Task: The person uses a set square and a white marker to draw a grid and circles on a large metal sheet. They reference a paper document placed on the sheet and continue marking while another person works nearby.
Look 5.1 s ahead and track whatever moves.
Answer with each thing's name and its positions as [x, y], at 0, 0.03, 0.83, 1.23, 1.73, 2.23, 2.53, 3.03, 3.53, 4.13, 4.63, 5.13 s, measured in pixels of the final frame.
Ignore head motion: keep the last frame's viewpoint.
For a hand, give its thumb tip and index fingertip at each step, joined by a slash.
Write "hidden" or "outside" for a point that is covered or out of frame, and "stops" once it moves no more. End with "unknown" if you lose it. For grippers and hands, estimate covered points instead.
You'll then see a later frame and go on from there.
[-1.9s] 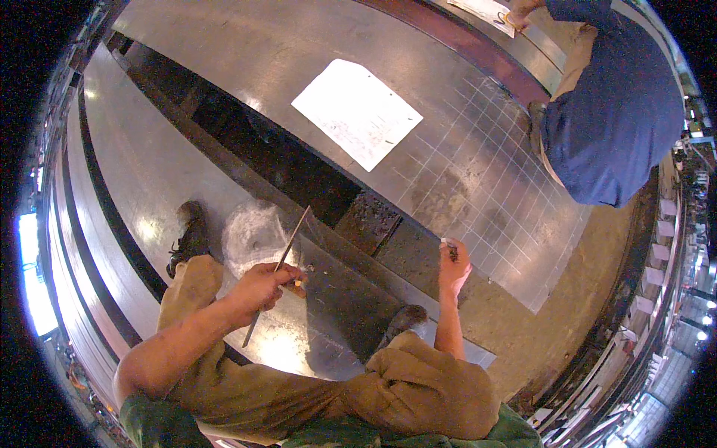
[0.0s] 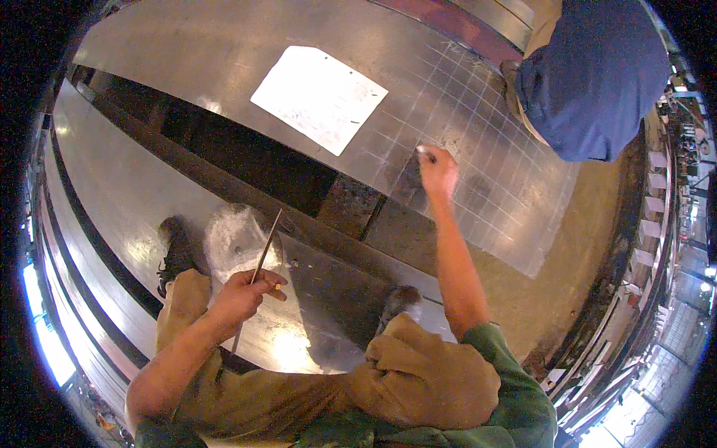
short white chalk stick: [421, 149] [430, 151] [451, 172] [448, 177] [459, 171] [468, 183] [460, 181] [465, 187] [468, 182] [470, 179] [471, 177] [473, 184]
right hand: [424, 156]/[428, 149] [431, 159]/[434, 152] [451, 175]/[457, 170] [449, 181]/[452, 174] [459, 177]/[463, 172] [469, 188]/[474, 182] [460, 186]/[465, 180] [465, 191]/[473, 186] [463, 184]/[475, 181] [463, 180]/[474, 178] [465, 177]/[476, 175] [466, 183]/[478, 182]

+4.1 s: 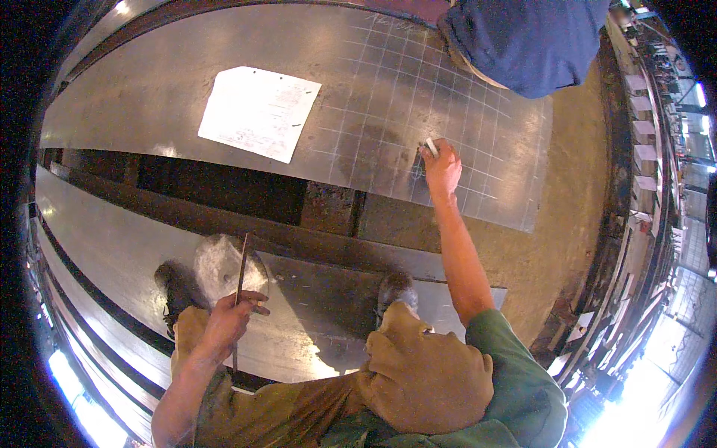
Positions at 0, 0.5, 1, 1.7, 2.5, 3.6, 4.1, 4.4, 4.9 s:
short white chalk stick: [431, 147] [431, 145] [436, 151] [448, 157] [439, 162] [478, 177] [470, 168] [477, 170] [445, 194]
right hand: [424, 150]/[435, 145] [425, 147]/[435, 142] [428, 153]/[441, 148] [452, 163]/[458, 155] [442, 168]/[446, 159] [478, 180]/[483, 176] [471, 173]/[476, 165] [476, 175]/[483, 168] [453, 198]/[459, 193]

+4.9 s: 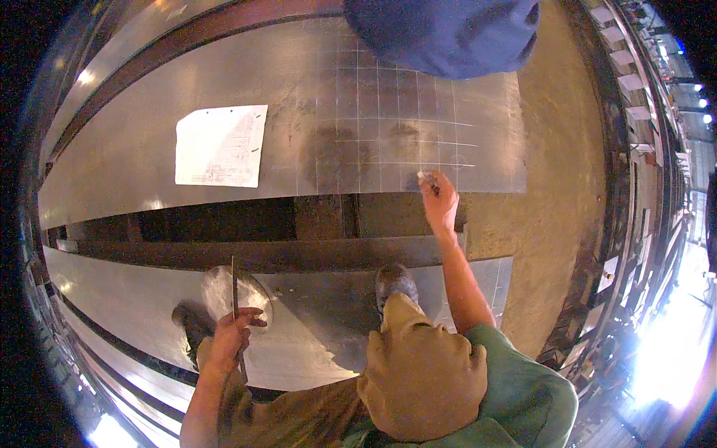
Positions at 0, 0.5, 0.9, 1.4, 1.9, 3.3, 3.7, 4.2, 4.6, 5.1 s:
short white chalk stick: [421, 175] [446, 192] [468, 157] [471, 131] [467, 147] [468, 120] [469, 122] [469, 122] [466, 120] [460, 127]
right hand: [430, 177]/[436, 171] [448, 194]/[452, 193] [470, 161]/[474, 158] [473, 133]/[478, 130] [468, 150]/[477, 148] [469, 124]/[473, 118] [470, 126]/[474, 121] [467, 124]/[473, 120] [465, 122]/[471, 119] [465, 130]/[467, 125]

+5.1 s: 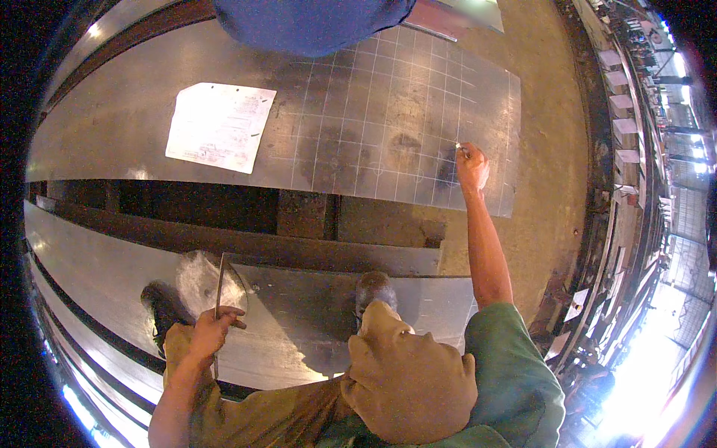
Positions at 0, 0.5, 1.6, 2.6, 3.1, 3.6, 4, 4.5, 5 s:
short white chalk stick: [459, 146] [453, 132] [435, 133] [392, 119] [396, 123] [379, 111] [360, 113] [348, 122] [345, 104]
right hand: [463, 149]/[465, 145] [455, 138]/[458, 133] [437, 136]/[439, 130] [395, 124]/[397, 118] [396, 128]/[400, 123] [384, 116]/[386, 110] [363, 117]/[365, 110] [354, 124]/[355, 117] [350, 109]/[353, 103]

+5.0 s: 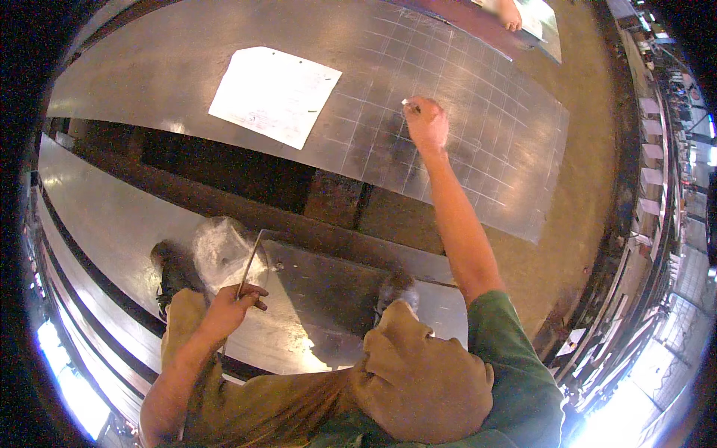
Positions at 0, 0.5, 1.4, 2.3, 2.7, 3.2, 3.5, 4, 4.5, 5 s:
metal L-shaped set square: [249, 264] [250, 266] [250, 268] [250, 266] [252, 256] [245, 229] [184, 251] hidden [52, 125] [153, 151]
short white chalk stick: [406, 102] [401, 100] [383, 102] [365, 96] [361, 211] [418, 224] [433, 221] [408, 227] [447, 227] [420, 376]
cigarette: hidden hidden hidden hidden hidden hidden [204, 315] [86, 379] [87, 154] [178, 171]
left hand: [256, 295]/[264, 296] [256, 296]/[265, 297] [256, 298]/[264, 298] [256, 298]/[263, 297] [258, 285]/[268, 292] [242, 265]/[254, 276] [191, 318]/[195, 307] unknown
right hand: [409, 108]/[413, 102] [401, 103]/[406, 98] [382, 107]/[385, 100] [368, 98]/[369, 94] [365, 212]/[368, 208] [418, 231]/[417, 225] [434, 225]/[433, 220] [401, 237]/[404, 226] [439, 234]/[444, 232] [420, 374]/[418, 376]

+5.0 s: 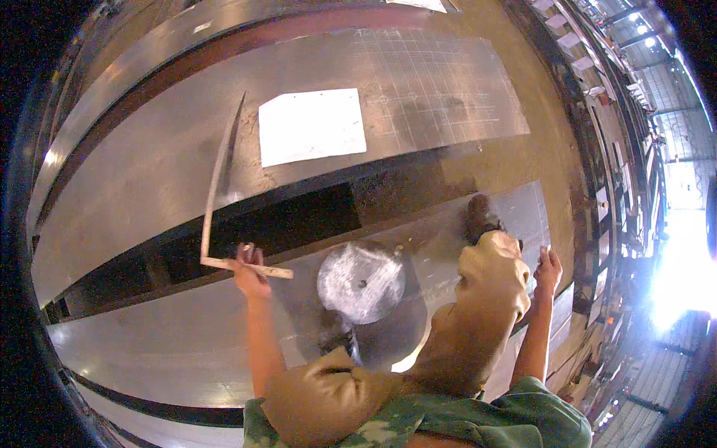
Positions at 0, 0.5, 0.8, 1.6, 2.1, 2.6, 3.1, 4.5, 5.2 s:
metal L-shaped set square: [206, 246] [237, 252] [239, 263] [247, 284] stops
short white chalk stick: [544, 250] [560, 326] [546, 343] [514, 376] [472, 447] outside hidden [539, 281] [462, 133]
cigarette: [247, 249] hidden hidden [281, 264] [378, 72] [418, 152] hidden [442, 242] hidden
white marker pen: hidden hidden hidden hidden hidden hidden hidden [514, 268] [181, 111]
left hand: [226, 260]/[243, 244] [254, 253]/[278, 247] [269, 265]/[292, 282] [293, 283]/[295, 271] [378, 90]/[383, 76] [424, 157]/[425, 149] [506, 292]/[503, 278] [453, 292]/[449, 267] [168, 172]/[173, 163]
right hand: [544, 248]/[543, 252] [560, 323]/[558, 325] [548, 340]/[546, 342] [517, 384]/[517, 380] [499, 442]/[497, 439] [473, 443]/[469, 443] [487, 439]/[492, 437] [509, 271]/[512, 268] [470, 153]/[469, 147]

